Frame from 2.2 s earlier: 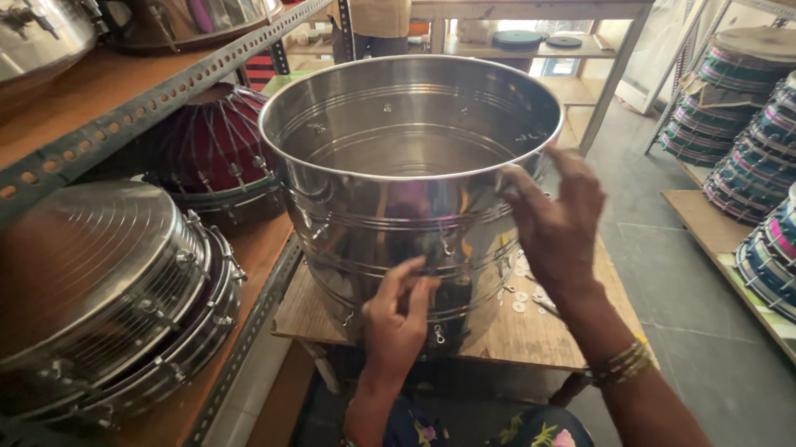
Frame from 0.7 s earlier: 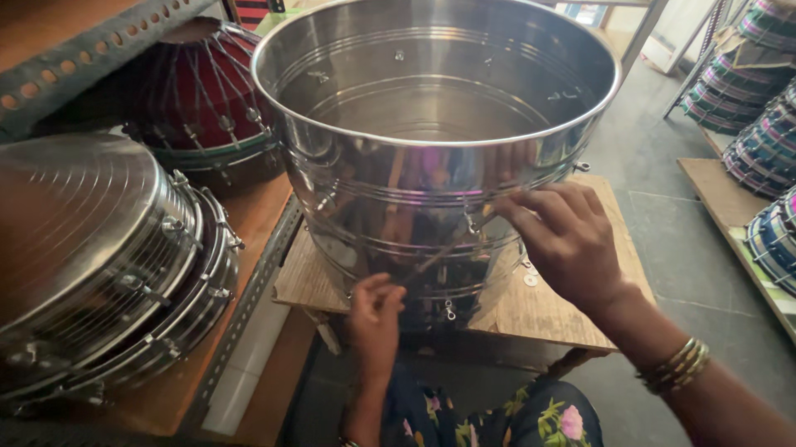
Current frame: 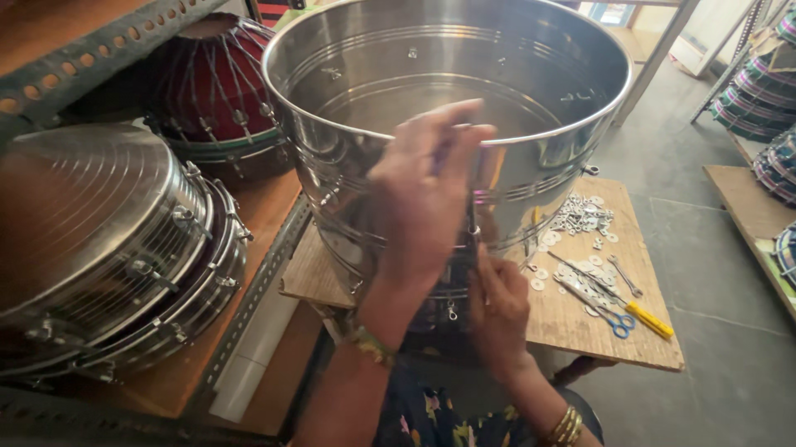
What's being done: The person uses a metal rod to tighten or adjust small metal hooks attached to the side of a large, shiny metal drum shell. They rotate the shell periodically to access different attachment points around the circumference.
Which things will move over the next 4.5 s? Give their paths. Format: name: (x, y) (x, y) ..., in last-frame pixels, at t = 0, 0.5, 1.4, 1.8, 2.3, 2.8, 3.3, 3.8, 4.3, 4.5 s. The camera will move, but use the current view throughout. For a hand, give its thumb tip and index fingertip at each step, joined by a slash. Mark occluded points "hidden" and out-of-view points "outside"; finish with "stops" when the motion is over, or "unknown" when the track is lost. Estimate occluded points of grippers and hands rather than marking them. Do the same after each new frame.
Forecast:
thin metal rod: (476, 211) (475, 293) (626, 137) (691, 186) (511, 274) (565, 227) (645, 200) (614, 150) (514, 171) (504, 169)
left hand: (477, 136)/(466, 108) (577, 125)/(571, 104) (639, 170)/(629, 139) (337, 64)/(321, 68) (299, 76)/(297, 96) (471, 125)/(435, 140) (493, 161)/(475, 126) (497, 161)/(478, 131) (493, 164)/(472, 134) (490, 162)/(470, 136)
right hand: (474, 273)/(477, 242) (457, 285)/(459, 258) (521, 193)/(534, 180) (675, 178)/(661, 180) (494, 282)/(511, 251) (559, 216)/(560, 222) (620, 208)/(741, 160) (573, 173)/(730, 70) (497, 191)/(561, 84) (488, 190)/(534, 79)

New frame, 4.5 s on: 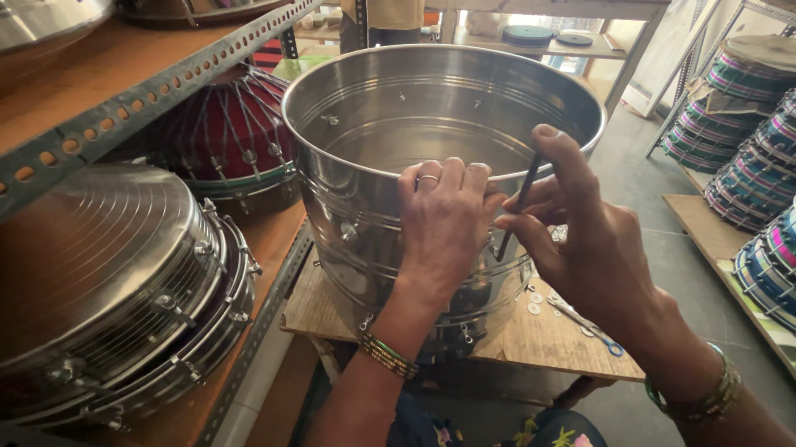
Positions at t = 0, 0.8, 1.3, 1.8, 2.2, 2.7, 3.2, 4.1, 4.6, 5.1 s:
thin metal rod: (521, 201) (508, 195) (561, 192) (481, 275) (483, 268) (508, 209) (502, 258) (447, 205) (511, 238) (509, 263)
left hand: (501, 196)/(483, 174) (487, 204)/(481, 172) (490, 208)/(488, 165) (462, 330)/(460, 313) (421, 310)/(422, 299) (510, 220)/(495, 166) (486, 322)/(478, 303) (449, 205)/(430, 177) (449, 199)/(434, 173) (452, 211)/(434, 179)
right hand: (506, 220)/(546, 130) (495, 218)/(527, 130) (567, 170)/(609, 137) (493, 310)/(480, 314) (438, 312)/(437, 313) (514, 200)/(550, 146) (550, 280)/(551, 274) (454, 225)/(452, 184) (516, 186)/(512, 159) (546, 273)/(550, 262)

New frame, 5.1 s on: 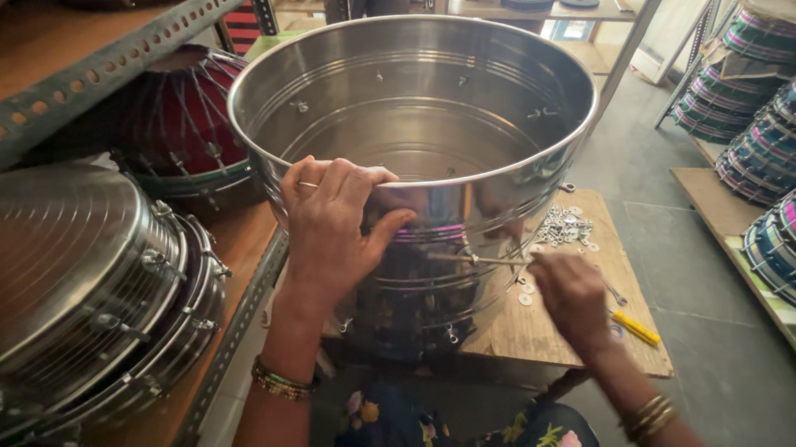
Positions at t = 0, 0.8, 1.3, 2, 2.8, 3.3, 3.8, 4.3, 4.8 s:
large shiny metal drum shell: (410, 184) (412, 187) (409, 187) (406, 187) (406, 216) (393, 221) (389, 218) (380, 212) (385, 207)
thin metal rod: (491, 261) (474, 272) (535, 309) (577, 247) hidden hidden (559, 254) (558, 249) (557, 245)
left hand: (413, 216)/(389, 179) (400, 208)/(372, 181) (334, 194)/(277, 157) (475, 201)/(407, 174) (414, 214)/(364, 185) (406, 211)/(358, 180) (407, 211)/(360, 177) (415, 208)/(362, 181) (415, 210)/(372, 177)
right hand: (532, 271)/(537, 258) (465, 318)/(470, 323) (491, 355)/(483, 338) (534, 277)/(522, 278) unknown

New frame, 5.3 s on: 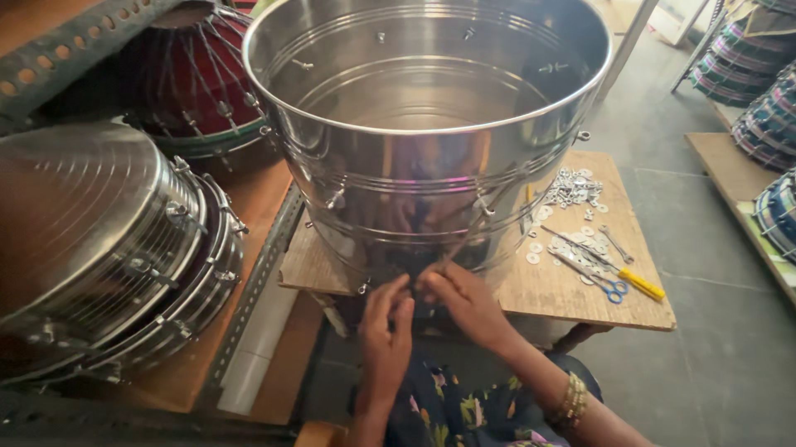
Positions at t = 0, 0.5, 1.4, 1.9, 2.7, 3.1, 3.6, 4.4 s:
thin metal rod: (470, 233) (421, 215) (494, 204) (463, 227) (455, 201) (533, 85) (556, 97) hidden
left hand: (406, 292)/(402, 270) (387, 224)/(379, 202) (409, 238)/(399, 212) (442, 280)/(440, 269) (412, 188)/(399, 168) (531, 115)/(540, 69) (558, 115)/(570, 80) (649, 142)/(699, 59)
right hand: (435, 277)/(427, 280) (433, 233)/(438, 202) (583, 166)/(590, 146) (444, 301)/(440, 295) (495, 227)/(493, 211) (479, 244)/(479, 231) (475, 250)/(472, 238) (519, 175)/(535, 179)

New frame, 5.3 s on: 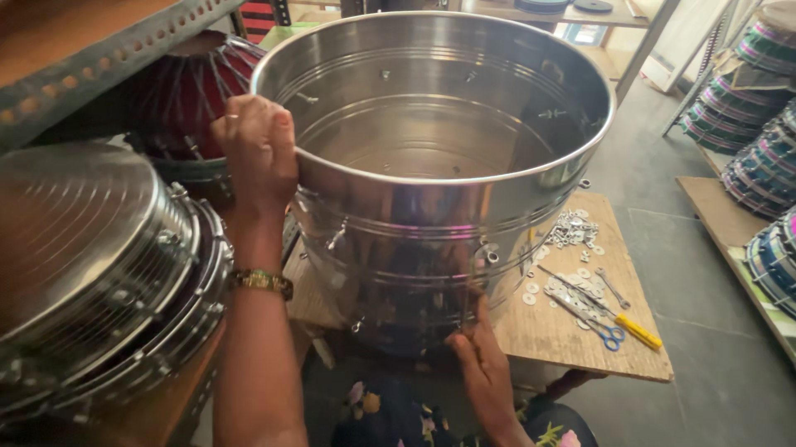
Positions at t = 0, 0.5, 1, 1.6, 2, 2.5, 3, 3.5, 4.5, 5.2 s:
large shiny metal drum shell: (428, 184) (404, 180) (410, 195) stops
thin metal rod: (475, 296) (534, 261) (555, 303) (573, 320) (730, 278) (655, 219) (614, 201) (493, 256) (484, 270) (478, 242)
left hand: (290, 115)/(287, 124) (434, 168)/(393, 177) (473, 286)/(476, 276) (500, 263)/(507, 274) (482, 270)/(487, 275) (477, 273)/(481, 276) (478, 279)/(482, 282) (490, 296)/(488, 277) (409, 319)/(415, 307) (441, 285)/(438, 259)
right hand: (459, 337)/(486, 297) (529, 255)/(517, 255) (550, 301)/(540, 297) (565, 321)/(570, 305) (682, 268)/outside (632, 218)/(726, 169) (599, 200)/(639, 164) (520, 256)/(512, 254) (471, 315)/(458, 316) (477, 235)/(473, 181)

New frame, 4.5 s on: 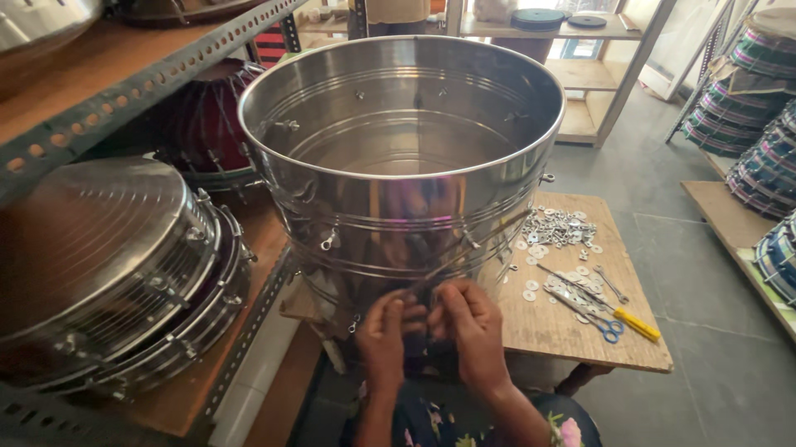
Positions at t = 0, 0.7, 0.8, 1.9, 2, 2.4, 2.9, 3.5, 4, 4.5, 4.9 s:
thin metal rod: (463, 255) (441, 214) (457, 217) (496, 248) (491, 254) (476, 249) (504, 230) (527, 219) (549, 246) (560, 279) (569, 247)
left hand: (398, 302)/(405, 293) (414, 254)/(412, 233) (402, 260)/(403, 242) (333, 207)/(304, 167) (333, 208)/(302, 169) (333, 206)/(294, 167) (379, 192)/(327, 156) (438, 193)/(374, 174) (348, 193)/(305, 156) (379, 209)/(329, 177) (376, 209)/(327, 176)
right hand: (447, 289)/(436, 291) (442, 211)/(432, 163) (441, 199)/(432, 158) (547, 234)/(550, 225) (538, 250)/(541, 242) (463, 295)/(468, 303) (471, 279)/(475, 290) (516, 261)/(519, 256) (564, 283)/(566, 277) (609, 292)/(602, 281) (681, 254)/(661, 244)

